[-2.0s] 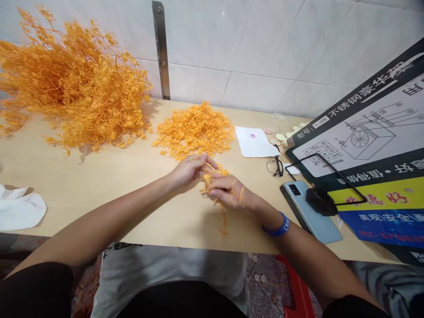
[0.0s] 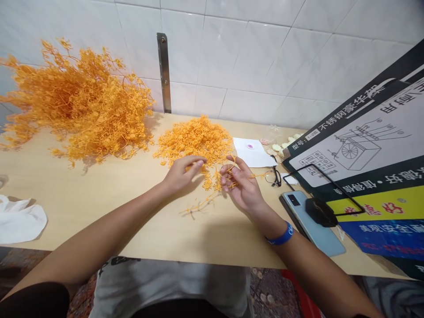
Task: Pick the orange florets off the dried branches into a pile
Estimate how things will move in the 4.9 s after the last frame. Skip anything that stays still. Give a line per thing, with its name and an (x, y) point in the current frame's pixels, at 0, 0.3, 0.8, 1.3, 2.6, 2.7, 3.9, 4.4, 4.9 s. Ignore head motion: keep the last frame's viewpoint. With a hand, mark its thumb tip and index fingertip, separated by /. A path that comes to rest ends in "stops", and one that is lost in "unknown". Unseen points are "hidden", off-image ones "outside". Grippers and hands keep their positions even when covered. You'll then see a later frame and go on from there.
orange floret sprig: (221, 183) (215, 182) (203, 181) (203, 180) hidden hidden hidden hidden hidden
left hand: (205, 163)/(208, 162) (214, 175)/(210, 173) (207, 169)/(204, 168) (208, 165)/(204, 166) (36, 293)/(53, 285) (44, 220)/(67, 209) (116, 148)/(114, 138) (112, 150)/(107, 134) (101, 134)/(100, 123)
right hand: (231, 169)/(227, 158) (231, 170)/(229, 149) (237, 164)/(224, 149) (237, 166)/(223, 154) (121, 164)/(137, 171) (107, 156)/(130, 158) (136, 250)/(147, 256) (174, 196)/(181, 197) (206, 150)/(200, 135)

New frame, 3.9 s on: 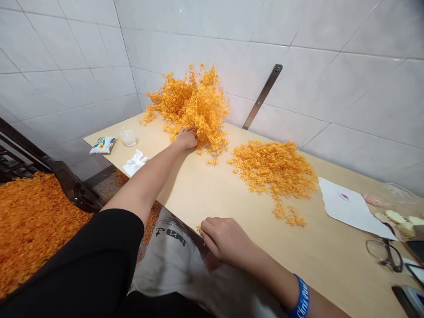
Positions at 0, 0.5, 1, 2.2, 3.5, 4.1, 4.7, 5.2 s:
orange floret sprig: hidden hidden hidden (223, 154) (295, 212) (288, 216) (282, 221) (279, 230)
large bunch of dried orange branches: (191, 106) (199, 106) (199, 104) (195, 105) stops
left hand: (202, 141)/(201, 133) (203, 143)/(203, 129) (202, 128)/(202, 119) (210, 137)/(219, 126) (310, 190)/(313, 186) (298, 212)/(305, 202) (304, 202)/(311, 212) (274, 168)/(276, 183)
right hand: (204, 229)/(210, 240) (257, 203)/(258, 208) (302, 176)/(297, 158) (226, 164)/(226, 165) (295, 203)/(279, 200) (290, 207)/(274, 205) (276, 208)/(275, 227) (279, 216)/(275, 234)

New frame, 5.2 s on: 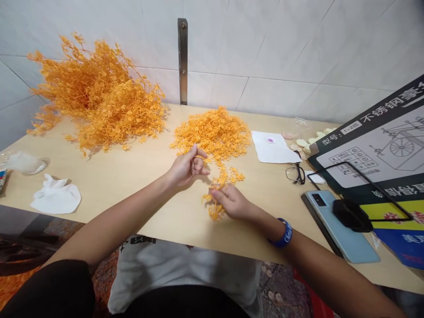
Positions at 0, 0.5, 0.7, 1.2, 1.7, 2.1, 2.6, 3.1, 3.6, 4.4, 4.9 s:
orange floret sprig: (215, 200) (222, 184) (223, 182) (224, 181) (222, 190) (229, 175) (223, 176) (227, 179) (229, 180) (230, 180) (237, 177)
left hand: (200, 143)/(207, 157) (206, 154)/(205, 160) (207, 159)/(206, 160) (209, 149)/(209, 145) (214, 153)/(221, 169) (212, 153)/(208, 138) (222, 161)/(229, 166) (212, 153)/(214, 154) (219, 156)/(216, 166) (214, 154)/(215, 164) (208, 153)/(213, 143)
right hand: (210, 189)/(216, 203) (221, 172)/(219, 180) (221, 172)/(219, 179) (220, 171)/(215, 178) (210, 187)/(211, 201) (228, 163)/(225, 169) (216, 173)/(215, 173) (219, 174)/(215, 187) (221, 173)/(221, 189) (227, 170)/(224, 187) (242, 158)/(228, 166)

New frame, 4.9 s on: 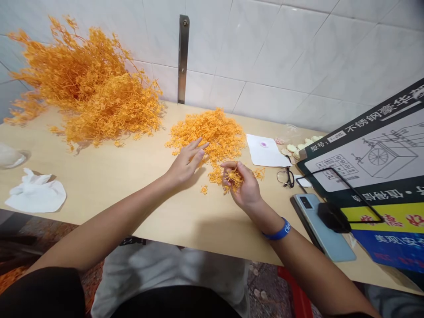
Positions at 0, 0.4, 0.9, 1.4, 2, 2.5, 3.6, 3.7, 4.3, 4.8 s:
orange floret sprig: (233, 178) (236, 174) (241, 169) (238, 174) (240, 171) (238, 175) (261, 162) (258, 165) (240, 170) (238, 177)
left hand: (205, 153)/(210, 144) (208, 174)/(210, 154) (233, 176)/(230, 159) (226, 175)/(229, 167) (228, 164)/(230, 168) (227, 169)/(233, 165) (224, 164)/(227, 153) (225, 162)/(227, 153) (234, 169)/(236, 170) (218, 146)/(222, 158)

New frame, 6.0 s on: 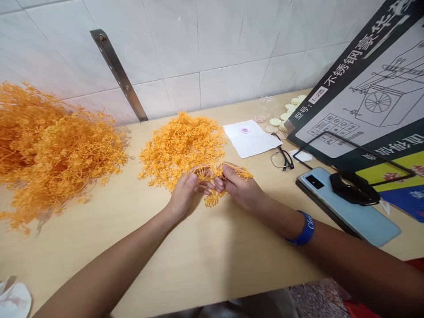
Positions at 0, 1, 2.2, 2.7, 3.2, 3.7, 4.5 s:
orange floret sprig: (219, 178) (217, 183) (229, 217) (226, 218) (210, 210) (216, 188) (232, 173)
right hand: (223, 165)/(221, 179) (210, 178)/(213, 184) (207, 216)/(238, 224) (216, 220)/(239, 223) (210, 195)/(223, 222) (213, 175)/(209, 175) (223, 166)/(221, 173)

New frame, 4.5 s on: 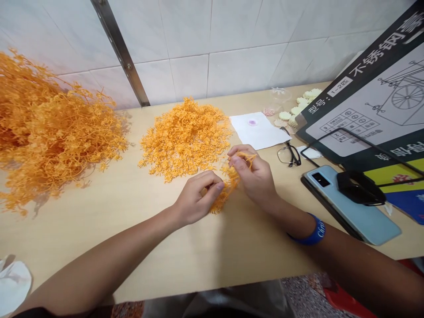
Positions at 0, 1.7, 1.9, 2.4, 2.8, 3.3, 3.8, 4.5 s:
orange floret sprig: (240, 164) outside hidden hidden hidden hidden hidden hidden
orange floret sprig: hidden hidden hidden hidden hidden (53, 142) (30, 133) hidden
left hand: (225, 183)/(219, 195) (54, 246)/(50, 212) outside outside (80, 171)/(59, 157) (83, 168)/(61, 154) (84, 171)/(67, 154) (60, 169)/(58, 158)
right hand: (231, 156)/(228, 164) outside unknown

